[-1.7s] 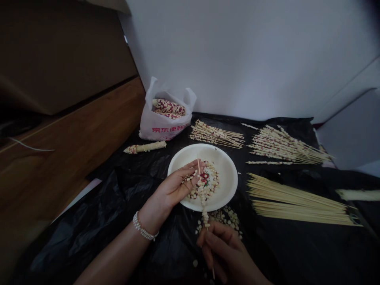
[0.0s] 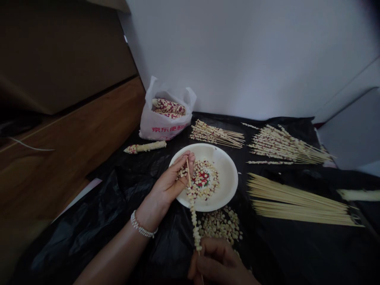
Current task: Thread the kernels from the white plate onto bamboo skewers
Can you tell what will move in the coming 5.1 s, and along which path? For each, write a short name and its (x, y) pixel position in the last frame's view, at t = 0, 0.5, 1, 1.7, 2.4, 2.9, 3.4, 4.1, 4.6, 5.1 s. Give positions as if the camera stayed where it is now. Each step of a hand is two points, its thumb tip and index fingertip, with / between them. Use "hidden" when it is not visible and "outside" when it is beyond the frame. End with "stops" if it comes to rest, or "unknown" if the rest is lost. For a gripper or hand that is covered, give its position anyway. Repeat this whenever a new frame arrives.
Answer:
bamboo skewer threaded with kernels: (194, 222) (194, 222) (195, 222) (197, 223) (197, 221) (206, 220) (212, 216) (201, 221) (196, 222) (196, 221)
handful of corn kernels: (183, 172) (183, 172) (183, 171) (182, 171) (182, 172) (193, 181) (199, 187) (189, 179) (185, 173) (185, 173)
right hand: (195, 259)/(189, 281) (195, 260)/(189, 280) (195, 257)/(189, 280) (200, 247)/(194, 266) (200, 245)/(193, 263) (206, 232)/(199, 245) (212, 225)/(205, 238) (204, 241)/(197, 259) (195, 266)/outside (195, 263)/(191, 284)

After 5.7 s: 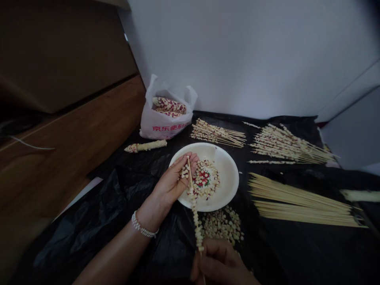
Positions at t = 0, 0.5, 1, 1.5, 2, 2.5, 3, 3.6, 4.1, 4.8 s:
bamboo skewer threaded with kernels: (197, 221) (196, 221) (196, 221) (197, 221) (206, 220) (212, 215) (205, 219) (196, 221) stops
handful of corn kernels: (185, 172) (185, 172) (186, 172) (182, 170) (191, 179) (197, 183) (190, 178) (183, 170) stops
left hand: (188, 158)/(190, 153) (188, 159)/(190, 153) (188, 160)/(189, 154) (182, 156)/(188, 153) (198, 164)/(199, 158) (203, 172)/(206, 165) (198, 169)/(196, 154) (187, 161)/(194, 153) (190, 163)/(191, 154) (188, 162)/(189, 152)
right hand: (199, 258)/(192, 281) (199, 260)/(192, 283) (199, 259)/(193, 281) (200, 251)/(194, 270) (206, 236)/(201, 251) (211, 228)/(204, 240) (207, 237)/(200, 255) (198, 259)/(193, 281) (196, 261)/(191, 283) (198, 257)/(193, 279)

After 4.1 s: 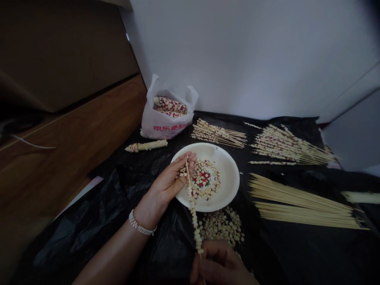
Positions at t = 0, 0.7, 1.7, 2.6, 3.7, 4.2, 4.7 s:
bamboo skewer threaded with kernels: (195, 221) (196, 220) (196, 220) (197, 220) (209, 218) (211, 215) (199, 218)
handful of corn kernels: (183, 172) (184, 172) hidden (182, 170) (195, 184) (193, 180) (185, 174)
right hand: (197, 261)/(191, 284) (198, 258)/(193, 279) (198, 256)/(193, 278) (200, 251)/(195, 272) (209, 232)/(202, 246) (212, 228)/(206, 241) (200, 256)/(195, 275)

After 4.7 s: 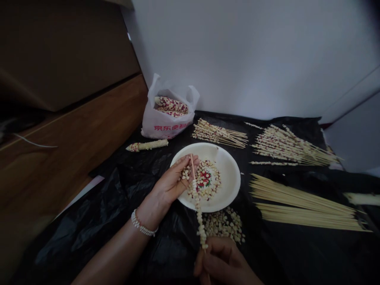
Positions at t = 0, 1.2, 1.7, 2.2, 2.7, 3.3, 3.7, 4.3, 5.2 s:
bamboo skewer threaded with kernels: (200, 219) (198, 218) (198, 218) (202, 216) (228, 187) (237, 172) (233, 173) (234, 165) (221, 166)
handful of corn kernels: (186, 174) (184, 172) (184, 171) (182, 169) (177, 168) (179, 170) (186, 176) (188, 176) (184, 175)
left hand: (189, 160)/(191, 153) (188, 159)/(189, 153) (188, 159)/(189, 153) (183, 154)/(185, 149) (181, 154)/(181, 145) (185, 157)/(186, 150) (192, 162)/(193, 156) (194, 163)/(196, 157) (192, 162)/(191, 156)
right hand: (201, 257)/(195, 276) (202, 255)/(195, 278) (202, 255)/(196, 278) (203, 238)/(202, 254) (241, 199)/(240, 206) (256, 182)/(248, 180) (249, 182)/(241, 176) (249, 168)/(248, 176) (322, 135)/(293, 131)

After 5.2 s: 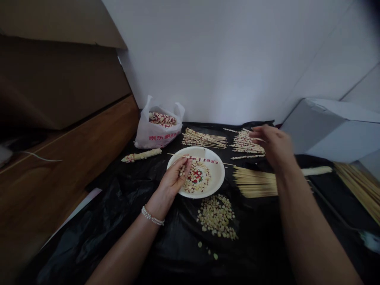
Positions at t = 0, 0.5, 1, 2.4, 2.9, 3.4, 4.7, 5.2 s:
bamboo skewer threaded with kernels: (208, 160) (208, 163) (228, 169) (228, 170) (233, 167) (232, 171) (231, 177) (232, 170)
handful of corn kernels: (180, 172) (183, 172) (195, 174) (185, 173) (185, 173) (185, 172) (186, 173) (186, 170)
left hand: (186, 161)/(184, 156) (187, 161)/(185, 156) (201, 169)/(200, 156) (190, 162)/(191, 159) stops
right hand: (262, 129)/(250, 129) (277, 151)/(269, 151) (207, 165)/(202, 160) (216, 168)/(209, 159) (217, 165)/(209, 157) (213, 168)/(205, 161) (212, 172)/(205, 162) (213, 167)/(205, 164)

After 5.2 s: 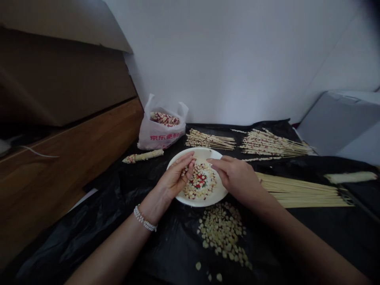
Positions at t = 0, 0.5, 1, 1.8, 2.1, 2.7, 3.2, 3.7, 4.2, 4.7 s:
bamboo skewer threaded with kernels: (240, 173) (243, 171) (243, 171) (239, 177) (225, 171) (231, 174) (233, 173) (242, 175) stops
left hand: (191, 161)/(192, 155) (189, 159)/(192, 157) (188, 160)/(191, 155) (191, 161)/(193, 157) (189, 161)/(190, 157) (197, 165)/(197, 163) (197, 170)/(199, 161) (193, 165)/(195, 159) (187, 163)/(195, 160) (189, 162)/(194, 159)

